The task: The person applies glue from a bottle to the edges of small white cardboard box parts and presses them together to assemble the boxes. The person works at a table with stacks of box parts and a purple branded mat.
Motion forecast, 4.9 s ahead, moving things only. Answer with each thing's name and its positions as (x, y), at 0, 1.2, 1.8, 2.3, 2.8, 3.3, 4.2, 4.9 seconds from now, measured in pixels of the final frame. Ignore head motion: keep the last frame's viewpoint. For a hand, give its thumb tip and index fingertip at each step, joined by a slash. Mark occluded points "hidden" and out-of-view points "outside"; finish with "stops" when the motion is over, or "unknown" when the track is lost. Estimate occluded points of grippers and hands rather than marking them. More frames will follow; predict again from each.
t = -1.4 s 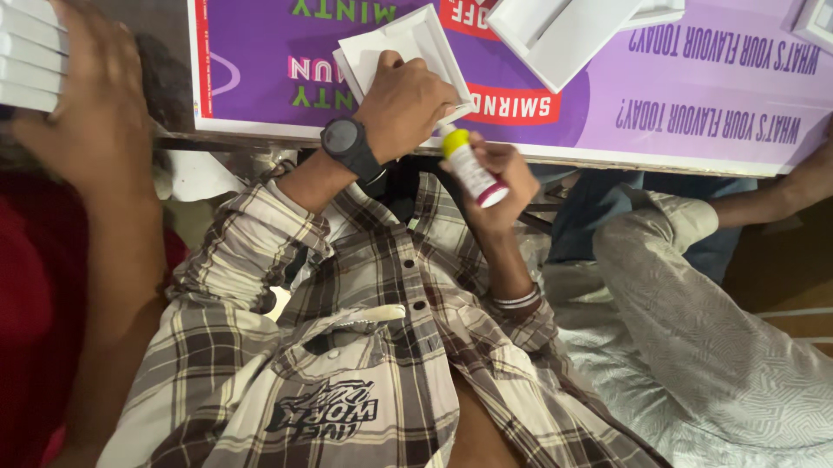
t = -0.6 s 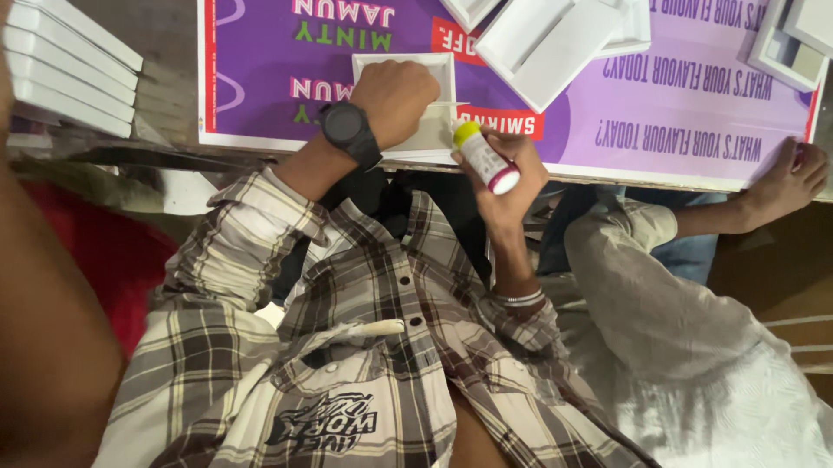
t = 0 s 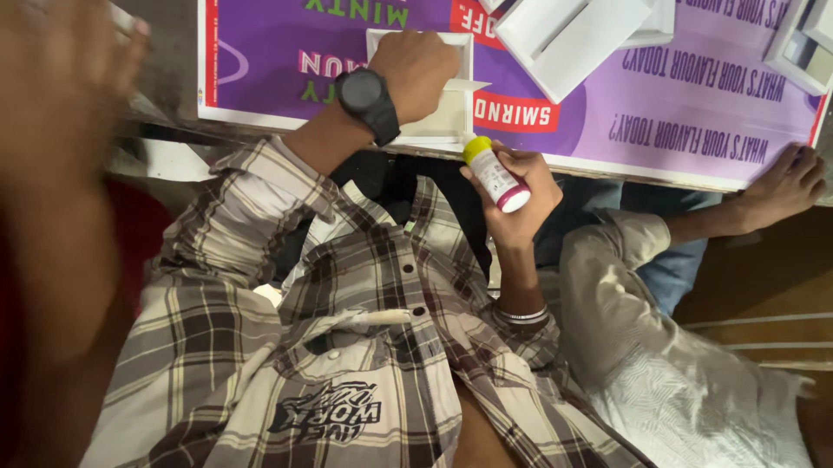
glue bottle with yellow cap: (495, 174) (417, 166) (441, 177) (488, 168) (469, 149) (549, 175) (562, 167) (572, 160)
white cardboard box tray with flap: (420, 88) (431, 76) (428, 78) (430, 77) (432, 72) (428, 79) outside outside
left hand: (438, 81)/(436, 75) (489, 68)/(448, 76) (483, 78)/(431, 86) (481, 79)/(429, 89) (471, 86)/(445, 89) (463, 139)/(456, 70) (241, 31)/outside (226, 18)/outside
right hand: (460, 168)/(500, 159) (387, 161)/(419, 149) (435, 163)/(447, 164) (469, 152)/(493, 153) (452, 135)/(478, 127) (520, 163)/(559, 162) (535, 157)/(571, 148) (542, 146)/(583, 145)

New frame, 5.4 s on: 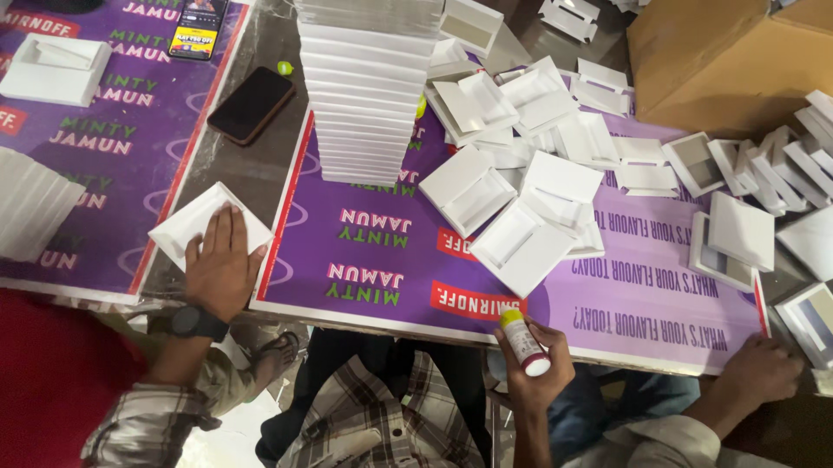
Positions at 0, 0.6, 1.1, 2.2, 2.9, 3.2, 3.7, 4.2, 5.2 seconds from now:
glue bottle with yellow cap: (523, 342) (552, 353) (568, 363) (551, 377) (539, 368) (540, 377) (538, 379) (529, 364) (529, 385)
white cardboard box tray with flap: (466, 190) (466, 190) (466, 190) (407, 250) (403, 249) (407, 250) (405, 250) (406, 247) (399, 250)
left hand: (263, 247)/(235, 209) (276, 248)/(233, 206) (420, 249)/(414, 208) (432, 302)/(430, 265) (428, 300)/(432, 259) (430, 309)/(430, 264) (410, 294)/(378, 253) (412, 293)/(374, 246) (433, 299)/(429, 267)
right hand: (500, 331)/(529, 332) (528, 339)/(560, 339) (543, 348)/(576, 355) (524, 362)/(559, 368) (515, 355)/(550, 352) (511, 364)/(548, 368) (508, 366)/(547, 374) (501, 353)/(536, 356) (502, 371)/(538, 372)

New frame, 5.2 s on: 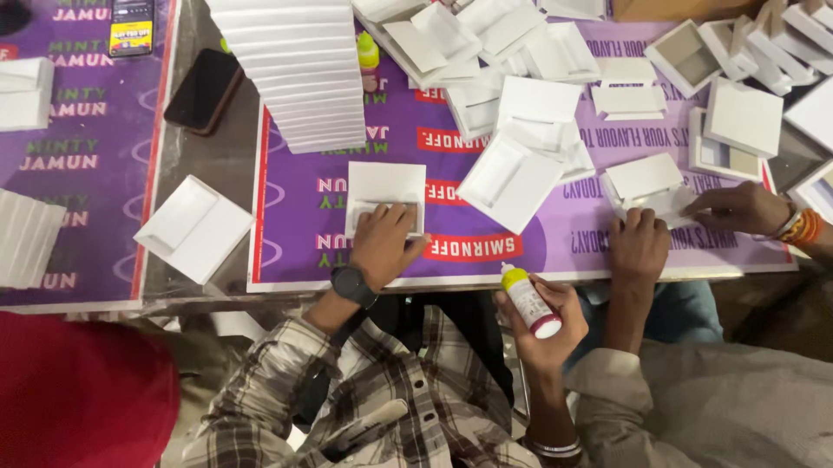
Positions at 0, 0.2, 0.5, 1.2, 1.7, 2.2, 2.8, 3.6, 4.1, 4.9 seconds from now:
glue bottle with yellow cap: (530, 303) (533, 308) (522, 301) (462, 266) (443, 287) (478, 287) (475, 271) (491, 297) (466, 286) (490, 294)
white cardboard box tray with flap: (385, 200) (395, 208) (393, 213) (394, 212) (394, 211) (390, 229) (395, 228) (392, 233) (382, 237) (383, 241)
left hand: (425, 241)/(416, 211) (413, 256)/(416, 228) (417, 262)/(413, 239) (414, 249)/(417, 247) (412, 248)/(416, 247) (404, 265)/(400, 260) (426, 249)/(424, 252) (388, 278)/(391, 270) (420, 257)/(419, 262) (382, 288)/(400, 239)
right hand: (501, 295)/(537, 289) (505, 298)/(539, 294) (494, 296)/(527, 285) (438, 270)/(465, 256) (421, 291)/(447, 278) (452, 289)/(482, 274) (450, 271)/(476, 263) (463, 297)/(496, 290) (443, 284)/(472, 277) (460, 294)/(493, 284)

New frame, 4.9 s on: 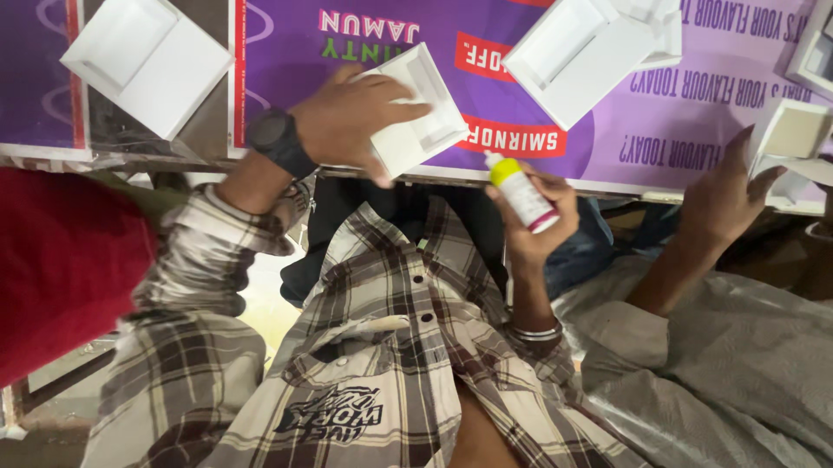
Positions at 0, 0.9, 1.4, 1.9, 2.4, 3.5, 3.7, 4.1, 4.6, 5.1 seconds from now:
glue bottle with yellow cap: (523, 195) (510, 159) (510, 182) (436, 179) (429, 200) (447, 193) (505, 228) (551, 235) (540, 228) (625, 259)
white cardboard box tray with flap: (404, 110) (423, 123) (419, 123) (416, 124) (407, 124) (423, 126) (425, 128) (315, 102) (121, 65) (149, 50)
left hand: (396, 170)/(425, 111) (427, 131)/(423, 129) (430, 130)/(423, 126) (469, 110)/(420, 123) (470, 108)/(423, 128) (467, 118)/(425, 134) (462, 165)/(452, 119) (389, 127)/(357, 63) (216, 70)/(142, 15) (520, 135)/(532, 71)
right hand: (487, 190)/(530, 183) (478, 157)/(515, 149) (479, 173)/(517, 175) (406, 178)/(439, 159) (404, 193)/(431, 184) (447, 178)/(458, 176) (478, 216)/(511, 211) (516, 226)/(562, 224) (506, 221)/(553, 216) (629, 256)/(624, 239)

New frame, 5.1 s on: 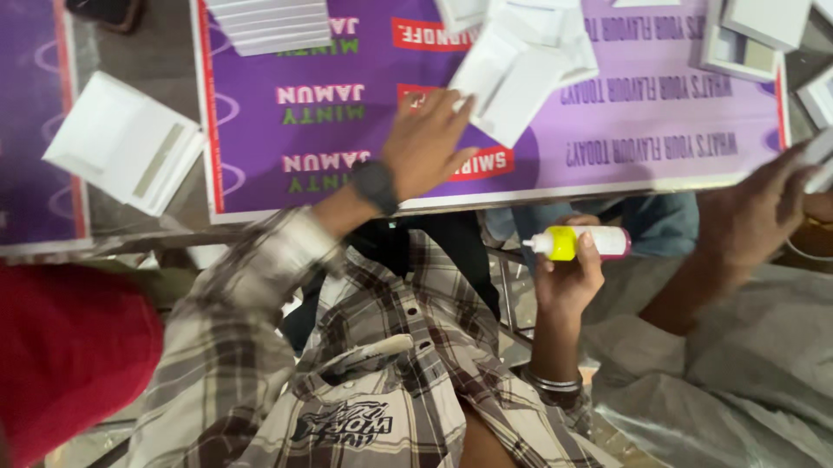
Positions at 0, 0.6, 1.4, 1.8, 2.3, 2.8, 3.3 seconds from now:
glue bottle with yellow cap: (582, 243) (566, 235) (556, 222) (568, 247) (555, 246) (573, 237) (574, 233)
white cardboard box tray with flap: (505, 86) (437, 144) (440, 141) (438, 142) (440, 142) (412, 144) (387, 149)
left hand: (465, 152)/(461, 97) (438, 187)/(427, 170) (428, 149)/(431, 134) (436, 189)/(432, 165) (428, 191)/(435, 181) (400, 175)/(399, 141) (361, 139)/(372, 133)
right hand: (584, 239)/(578, 226) (570, 226)/(558, 220) (557, 212)/(554, 206) (569, 236)/(562, 231) (554, 238)/(549, 233) (572, 232)/(569, 220) (569, 228)/(566, 215)

